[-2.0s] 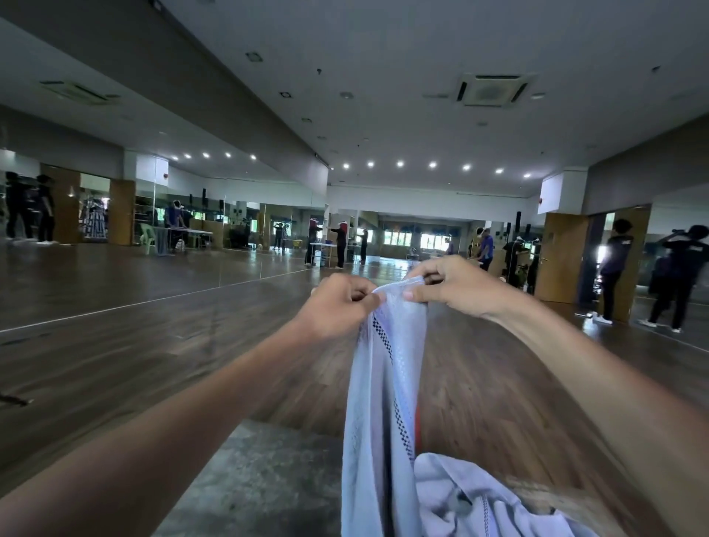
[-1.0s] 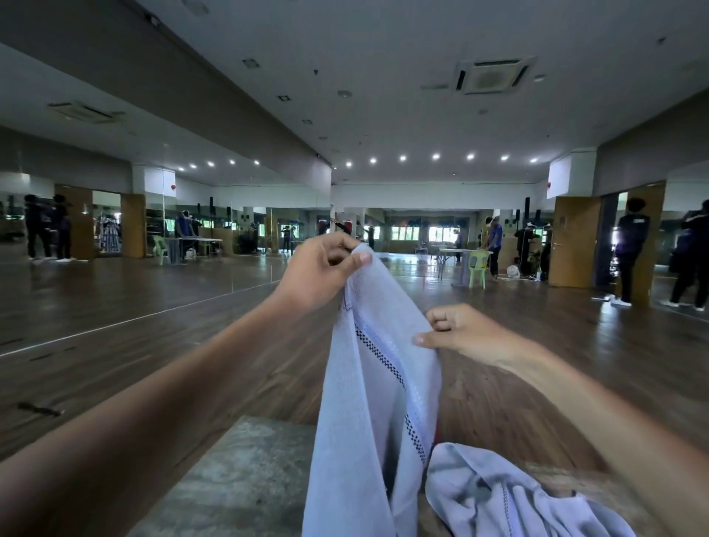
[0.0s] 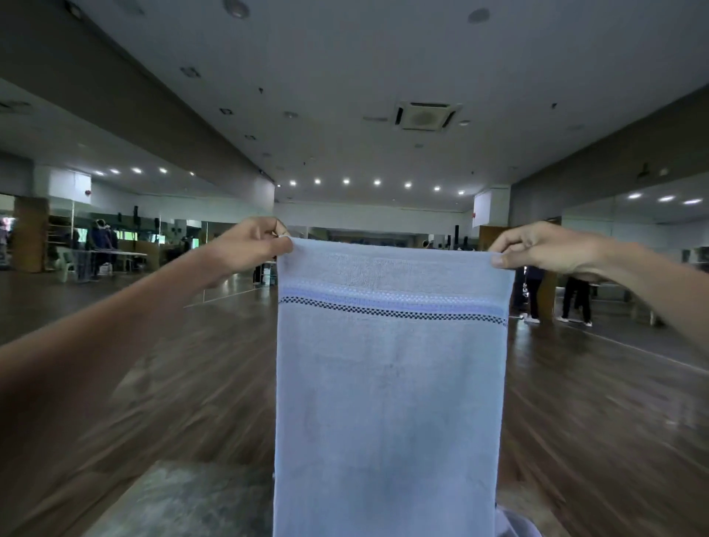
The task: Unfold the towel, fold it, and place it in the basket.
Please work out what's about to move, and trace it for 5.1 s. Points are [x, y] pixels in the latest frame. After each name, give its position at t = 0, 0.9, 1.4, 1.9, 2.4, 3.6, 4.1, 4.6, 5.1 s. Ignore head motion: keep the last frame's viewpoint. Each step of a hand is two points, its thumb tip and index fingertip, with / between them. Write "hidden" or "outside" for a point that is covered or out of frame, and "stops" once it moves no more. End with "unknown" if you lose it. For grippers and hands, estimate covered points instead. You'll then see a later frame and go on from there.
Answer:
white towel with checkered stripe: [390, 396] [371, 344] [370, 423] outside outside outside outside outside outside
left hand: [294, 245]/[289, 250] [284, 192]/[280, 197] [254, 299]/[257, 300] outside outside outside outside outside outside
right hand: [492, 265]/[488, 266] [474, 208]/[476, 206] [493, 306]/[484, 302] outside outside outside outside outside outside

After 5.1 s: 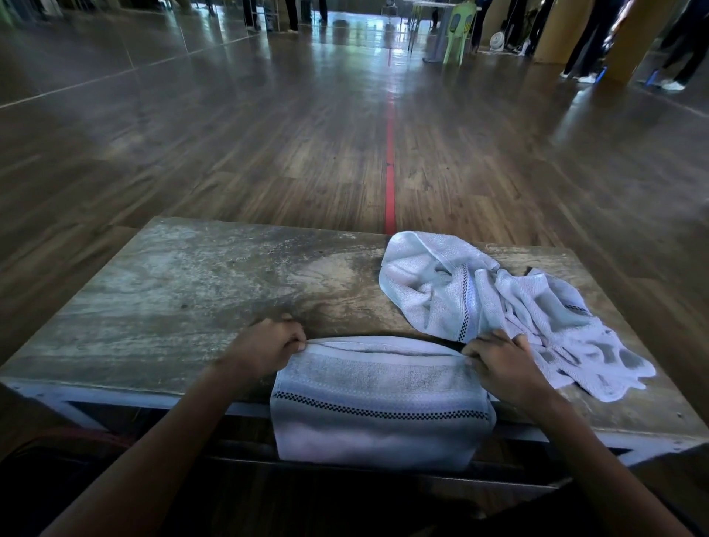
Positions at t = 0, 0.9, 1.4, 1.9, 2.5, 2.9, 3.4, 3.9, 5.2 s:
white towel with checkered stripe: [381, 402] [387, 364] [410, 317] [369, 209] [353, 389] [349, 373] [346, 352] [347, 355] [352, 287]
left hand: [303, 338]/[304, 339] [234, 224]/[229, 225] [183, 161]/[200, 176] [206, 68]/[211, 76] [232, 404]/[231, 411] [241, 355]/[251, 355] [250, 317]/[254, 319] [256, 325]/[257, 324] [231, 258]/[225, 251]
right hand: [467, 352]/[463, 353] [569, 246]/[564, 265] [706, 185]/[607, 211] [543, 108]/[534, 113] [483, 401]/[484, 411] [451, 346]/[443, 345] [422, 301]/[413, 299] [419, 303]/[417, 292] [469, 258]/[474, 254]

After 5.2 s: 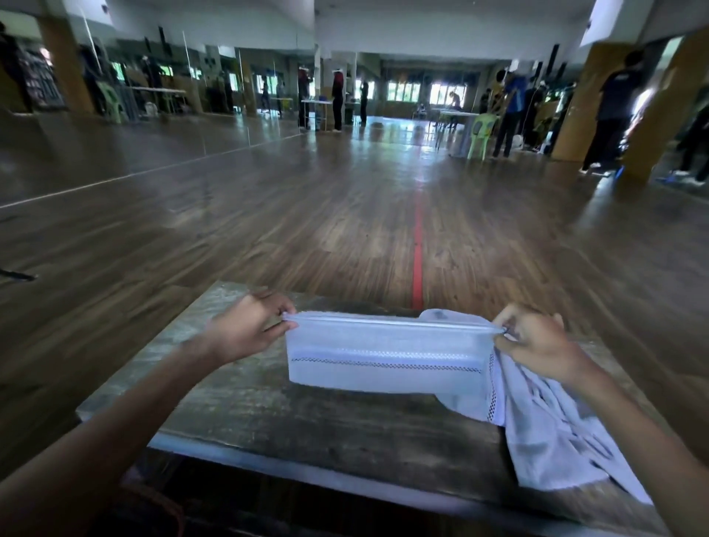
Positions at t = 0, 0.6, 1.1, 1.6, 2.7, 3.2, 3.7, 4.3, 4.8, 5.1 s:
white towel with checkered stripe: [390, 354] [384, 412] [382, 423] [383, 422] [381, 424] [383, 423] [372, 429] [371, 423] [353, 420] [363, 416]
left hand: [294, 321]/[288, 315] [285, 427]/[283, 419] [310, 453]/[310, 419] [338, 443]/[342, 439] [331, 433]/[317, 409] [332, 425]/[319, 408] [274, 445]/[262, 452] [286, 442]/[276, 452] [271, 398]/[265, 401] [321, 394]/[319, 389]
right hand: [494, 337]/[498, 333] [485, 473]/[484, 458] [461, 473]/[456, 443] [438, 463]/[434, 461] [432, 435]/[447, 412] [416, 429]/[438, 396] [392, 400]/[405, 370] [306, 374]/[295, 368] [313, 337]/[308, 334] [372, 324]/[368, 330]

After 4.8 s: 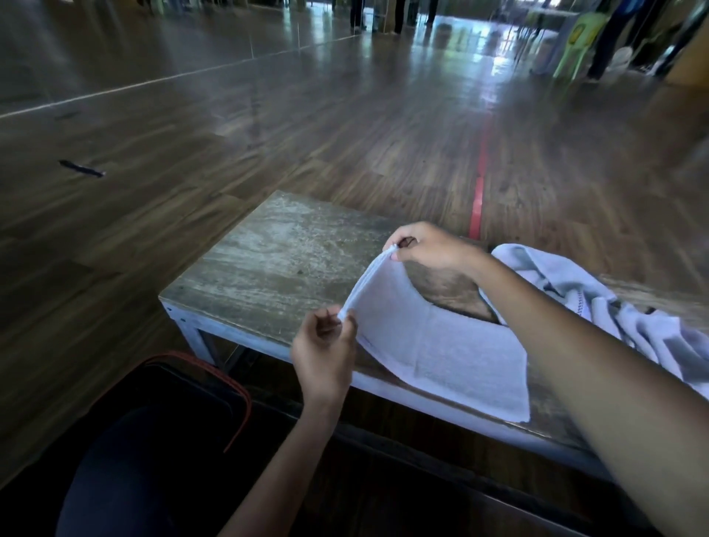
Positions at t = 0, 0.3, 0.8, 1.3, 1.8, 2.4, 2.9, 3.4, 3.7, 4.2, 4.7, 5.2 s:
white towel with checkered stripe: [430, 345] [447, 343] [453, 347] [466, 357] [447, 359] [456, 379] [458, 377] [459, 375] [459, 375] [460, 351] [456, 348] [455, 346]
left hand: [349, 312]/[343, 313] [408, 315]/[408, 309] [484, 398]/[496, 396] [459, 332]/[456, 311] [434, 362]/[427, 338] [432, 325]/[436, 315] [432, 321]/[434, 325] [432, 315]/[432, 320] [448, 355]/[433, 331] [446, 328]/[437, 298] [447, 328]/[429, 297] [447, 341]/[428, 307]
right hand: [390, 257]/[384, 253] [462, 250]/[457, 255] [503, 325]/[504, 319] [518, 339]/[515, 337] [487, 381]/[486, 379] [493, 337]/[492, 330] [494, 333]/[496, 335] [492, 335]/[495, 341] [480, 361]/[486, 342] [478, 340]/[484, 311] [462, 340]/[465, 311] [469, 335]/[468, 305]

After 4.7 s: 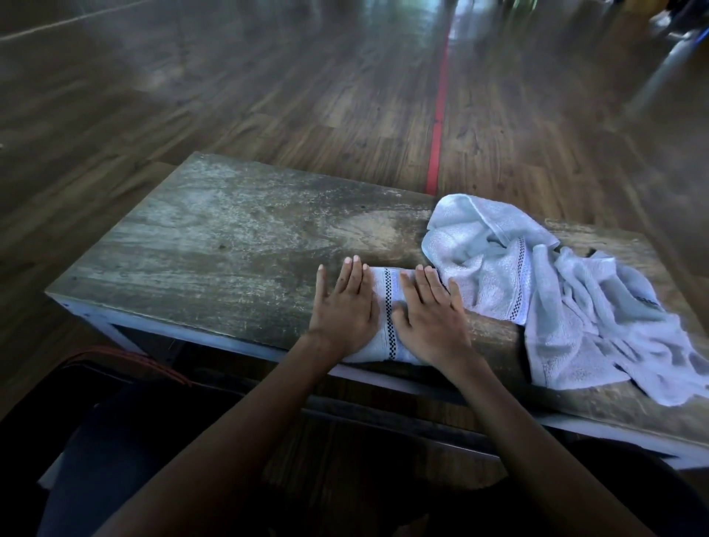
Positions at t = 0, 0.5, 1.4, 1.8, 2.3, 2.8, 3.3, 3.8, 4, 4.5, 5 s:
left hand: [377, 295]/[363, 262] [380, 309]/[363, 273] [363, 363]/[362, 352] [370, 358]/[355, 362] [389, 307]/[375, 287] [416, 321]/[392, 288] [416, 317]/[393, 283] [411, 312]/[390, 273] [404, 310]/[384, 271] [372, 309]/[357, 279] [353, 299]/[333, 271]
right hand: [396, 305]/[403, 272] [402, 299]/[405, 266] [379, 303]/[381, 267] [379, 300]/[384, 266] [466, 347]/[466, 335] [440, 341]/[450, 349] [442, 344]/[441, 340] [438, 348]/[445, 361] [446, 325]/[460, 316] [397, 310]/[409, 275] [424, 294]/[439, 306]

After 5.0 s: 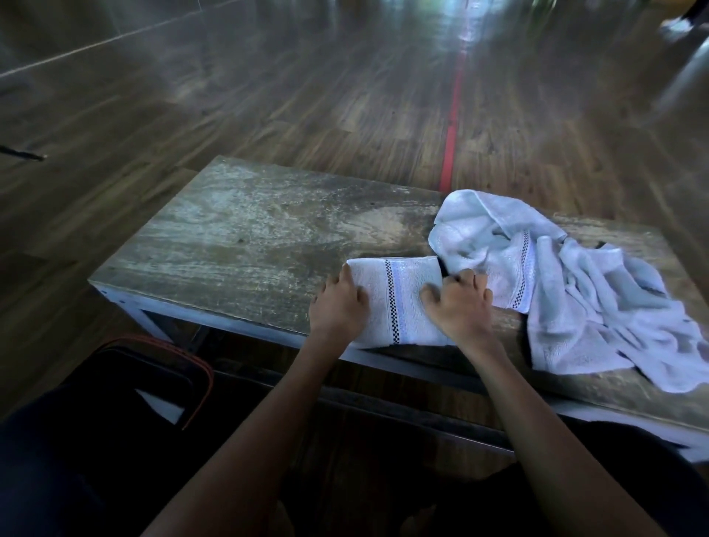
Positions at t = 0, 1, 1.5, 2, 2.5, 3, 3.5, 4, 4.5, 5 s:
white towel with checkered stripe: [398, 301] [392, 288] [119, 309] outside [60, 429] [121, 430] [118, 433] [128, 433] [123, 435] [123, 435]
left hand: [360, 286]/[343, 261] [334, 269]/[321, 233] [3, 312]/outside outside [21, 464]/outside [95, 460]/[76, 461] [98, 457]/[73, 463] [112, 450]/[90, 445] [13, 444]/[19, 445] outside
right hand: [428, 283]/[444, 295] [456, 264]/[448, 236] [197, 255]/[166, 224] outside [93, 387]/[62, 383] [142, 397]/[124, 394] [132, 400]/[123, 391] [136, 420]/[131, 394] [72, 406]/[84, 391] [57, 321]/[91, 292]

